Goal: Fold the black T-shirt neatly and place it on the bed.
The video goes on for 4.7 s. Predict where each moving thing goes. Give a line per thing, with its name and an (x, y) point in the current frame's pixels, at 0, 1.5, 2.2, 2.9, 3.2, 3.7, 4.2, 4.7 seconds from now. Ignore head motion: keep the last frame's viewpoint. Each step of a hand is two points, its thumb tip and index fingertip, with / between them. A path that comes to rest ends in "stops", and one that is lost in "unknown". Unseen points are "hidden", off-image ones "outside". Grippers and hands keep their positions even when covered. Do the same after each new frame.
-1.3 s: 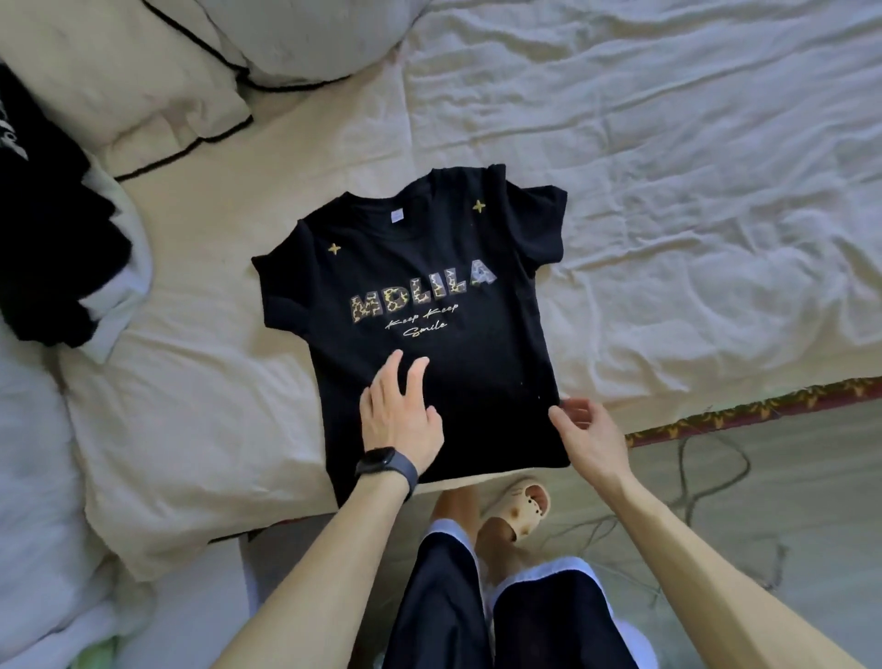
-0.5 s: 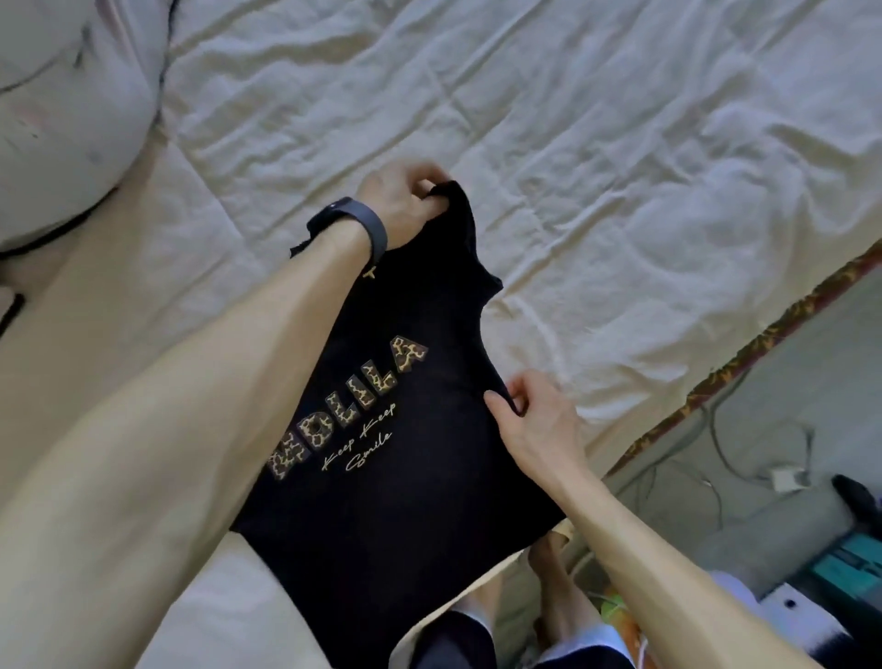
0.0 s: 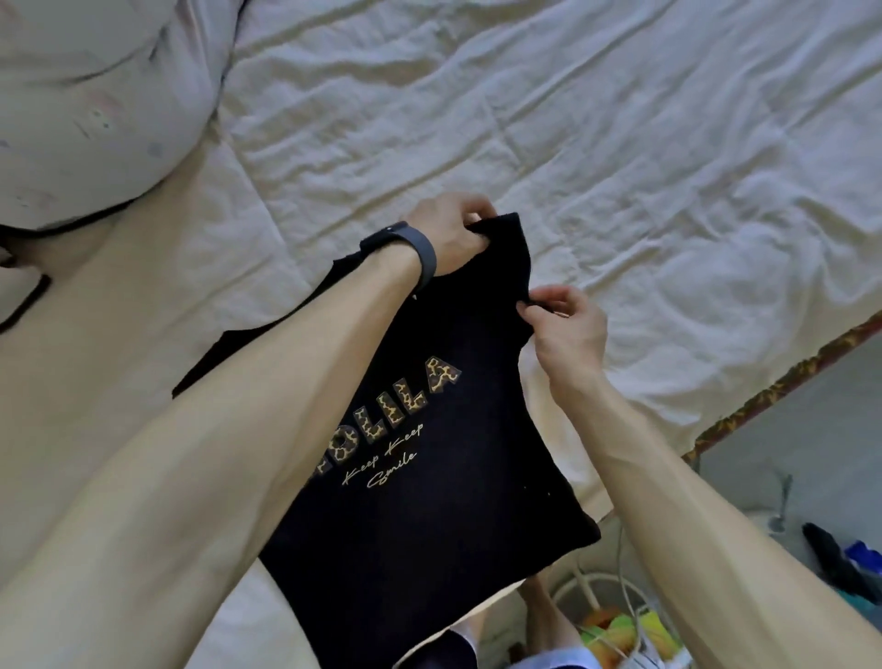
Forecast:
black T-shirt with leopard-print lettering: (400, 462) (395, 470) (391, 457) (365, 489) (327, 522) (293, 550) (365, 485) (362, 479)
left hand: (480, 241)/(496, 242) (428, 309)/(398, 286) (419, 430)/(367, 397) (182, 516)/(187, 519) (150, 532)/(173, 543) (210, 555)/(205, 536) (253, 533)/(245, 497) (230, 507)/(242, 501)
right hand: (521, 306)/(529, 293) (457, 374)/(463, 385) (412, 356)/(393, 314) (153, 455)/(144, 441) (109, 484)/(109, 468) (185, 441)/(149, 479) (188, 425)/(237, 389) (166, 415)/(184, 402)

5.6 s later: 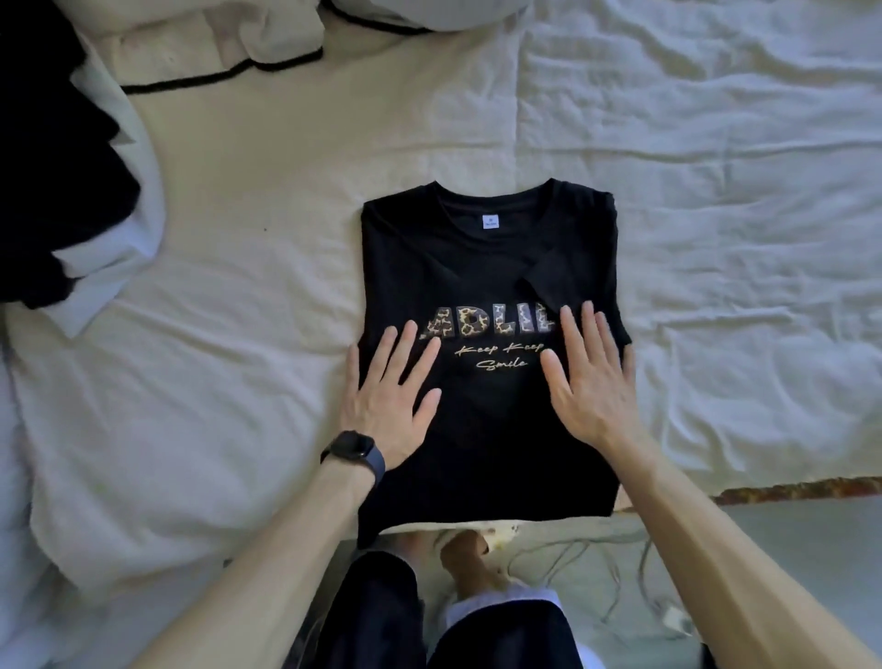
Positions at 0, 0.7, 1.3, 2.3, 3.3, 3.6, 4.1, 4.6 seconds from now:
black T-shirt with leopard-print lettering: (493, 366) (501, 388) (525, 442) (507, 338) (511, 329) (511, 333) (500, 329) (500, 329)
left hand: (430, 391)/(427, 340) (381, 540)/(387, 549) (354, 649)/(355, 620) (362, 253)/(361, 269) (390, 408)/(382, 437) (385, 422)/(378, 441) (439, 337)/(430, 295) (410, 285)/(389, 245)
right hand: (549, 351)/(569, 309) (624, 519)/(631, 532) (695, 607)/(683, 604) (649, 251)/(645, 263) (651, 385)/(641, 410) (656, 388)/(650, 408) (556, 313)/(566, 271) (587, 261)/(596, 223)

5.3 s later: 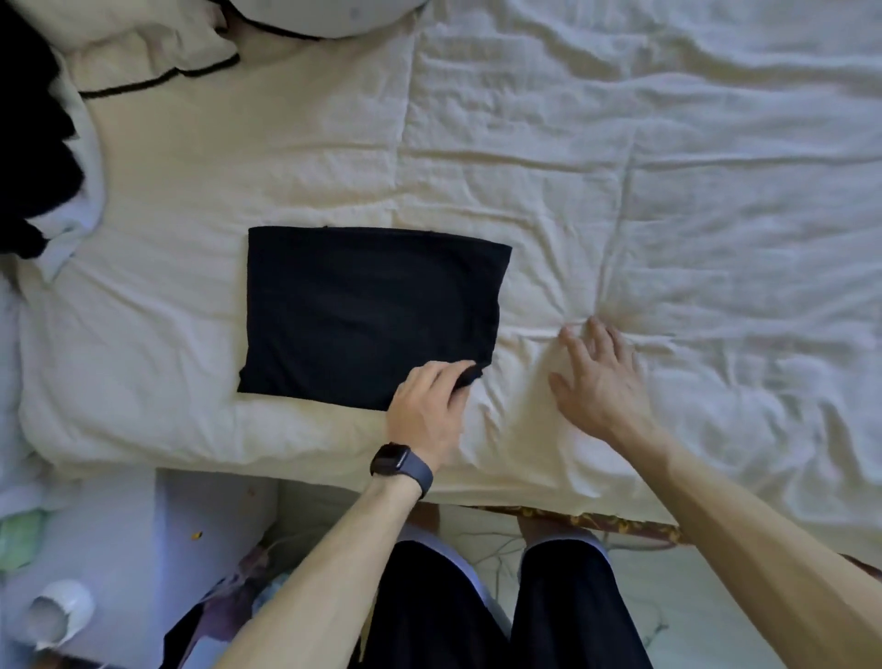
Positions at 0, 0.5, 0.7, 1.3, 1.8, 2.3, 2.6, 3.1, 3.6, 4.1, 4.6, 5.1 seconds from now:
black T-shirt with leopard-print lettering: (372, 314) (350, 312) (335, 307) (320, 320) (301, 310) (323, 321) (431, 391) (458, 399) (481, 414) hidden hidden hidden
left hand: (462, 379)/(464, 359) (420, 367)/(421, 359) (368, 378)/(368, 373) (247, 379)/(248, 379) (259, 384)/(237, 371) (272, 372)/(267, 383) (406, 465)/(385, 452) (431, 338)/(414, 298) (431, 359)/(444, 338) unknown
right hand: (554, 369)/(568, 328) (462, 261)/(479, 268) (438, 253)/(453, 248) (267, 263)/(282, 252) (294, 286)/(302, 281) (336, 372)/(348, 380) (477, 418)/(491, 422) (511, 442)/(526, 438) (562, 484)/(571, 482) unknown

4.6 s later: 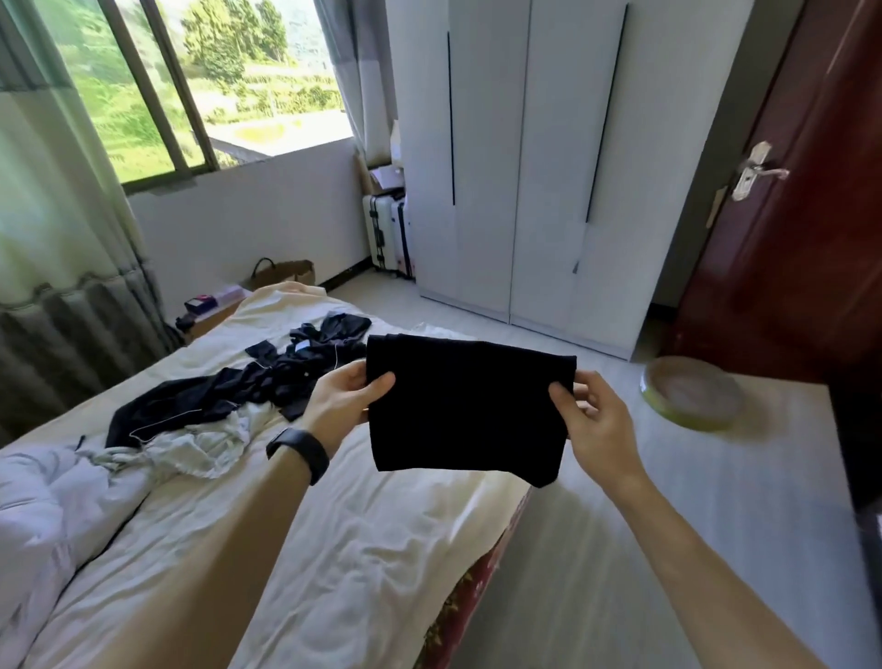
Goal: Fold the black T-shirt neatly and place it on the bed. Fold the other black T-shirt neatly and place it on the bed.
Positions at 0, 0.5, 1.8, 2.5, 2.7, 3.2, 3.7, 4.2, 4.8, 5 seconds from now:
black T-shirt with leopard-print lettering: (469, 407) (495, 299) (438, 335) (437, 348) (437, 348) (437, 348) (437, 348) (437, 348) hidden hidden
left hand: (390, 380)/(396, 364) (439, 281)/(440, 274) (422, 312)/(421, 311) (435, 323)/(428, 313) (440, 336)/(440, 329) (443, 348)/(444, 339) (405, 328)/(401, 316) (237, 468)/(195, 466) outside unknown
right hand: (555, 382)/(553, 377) (557, 281)/(555, 276) (467, 323)/(466, 330) (462, 326)/(472, 325) (445, 341)/(450, 334) (447, 356)/(452, 347) (447, 327)/(438, 321) (288, 374)/(265, 371) outside outside

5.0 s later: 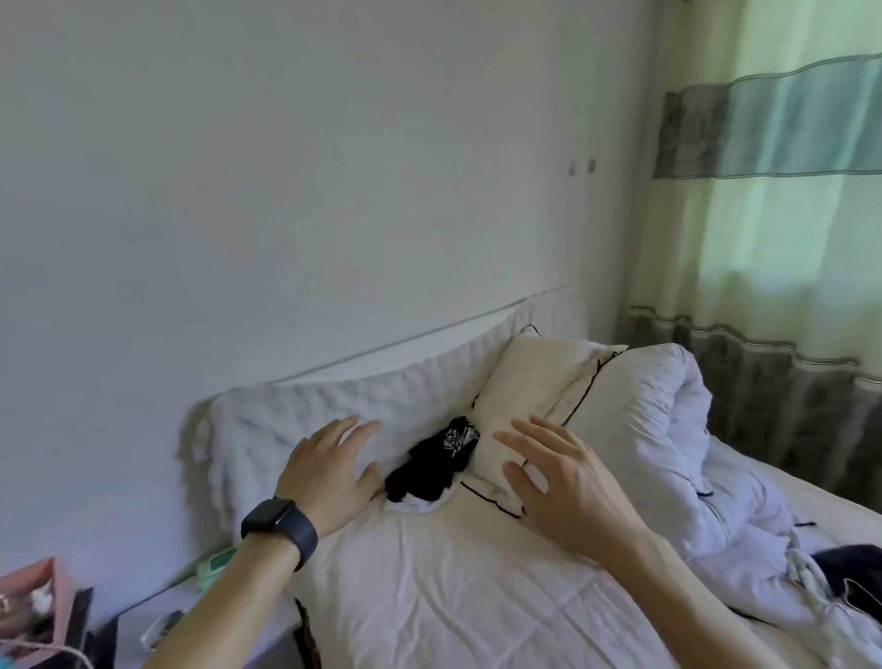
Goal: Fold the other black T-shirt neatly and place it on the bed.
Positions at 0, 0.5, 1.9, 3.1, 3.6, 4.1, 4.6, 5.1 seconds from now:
black T-shirt with butterfly print: (434, 461) (434, 461) (434, 461) (405, 400) (430, 455) (437, 458) (478, 506) (458, 466)
left hand: (375, 457)/(375, 415) (326, 385)/(330, 357) (406, 490)/(419, 472) (436, 319)/(438, 327) (444, 355)/(446, 361) (442, 337)/(448, 336) (434, 494)/(456, 459) (493, 394)/(492, 396)
right hand: (510, 463)/(498, 430) (415, 376)/(413, 353) (414, 544)/(432, 536) (408, 345)/(446, 329) (426, 414)/(434, 397) (463, 451)/(456, 464) (492, 384)/(480, 388) (461, 404)/(491, 387)

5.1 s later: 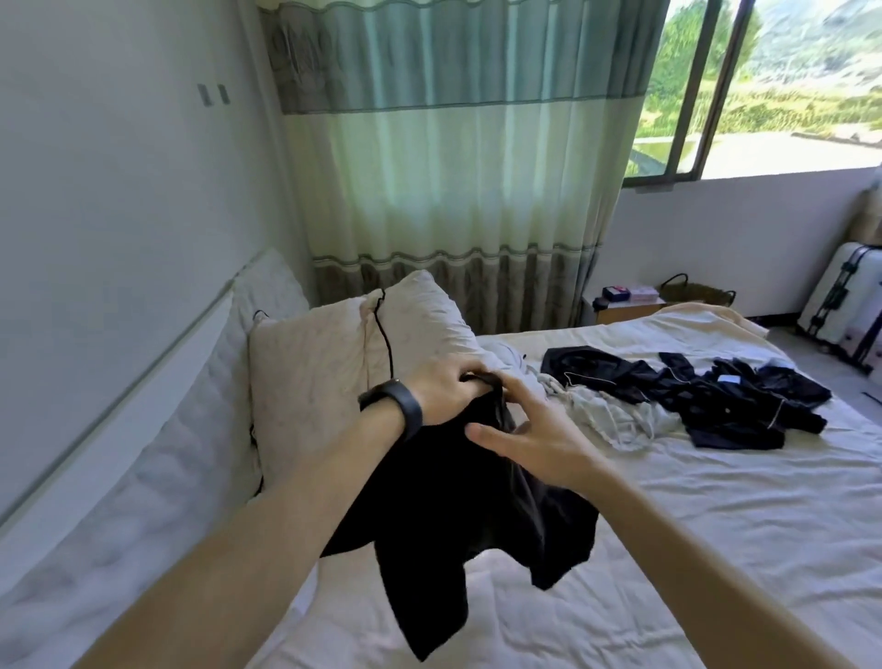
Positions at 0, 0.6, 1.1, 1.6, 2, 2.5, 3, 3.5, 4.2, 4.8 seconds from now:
black T-shirt with butterfly print: (455, 503) (430, 494) (389, 510) (404, 582) (394, 593) outside outside (440, 598) (451, 625) (451, 637)
left hand: (487, 384)/(497, 386) (344, 390)/(346, 406) (328, 406)/(306, 429) (258, 486)/(258, 497) (274, 501)/(263, 512) outside (266, 526)/(243, 543) (360, 501)/(352, 509) (393, 518)/(381, 520) outside
right hand: (472, 424)/(480, 377) (502, 416)/(488, 407) (511, 412)/(530, 430) (556, 461)/(565, 471) (580, 434)/(600, 465) (710, 586)/(709, 584) (650, 481)/(653, 479) (516, 481)/(520, 487) (482, 497)/(490, 504) outside/(516, 651)

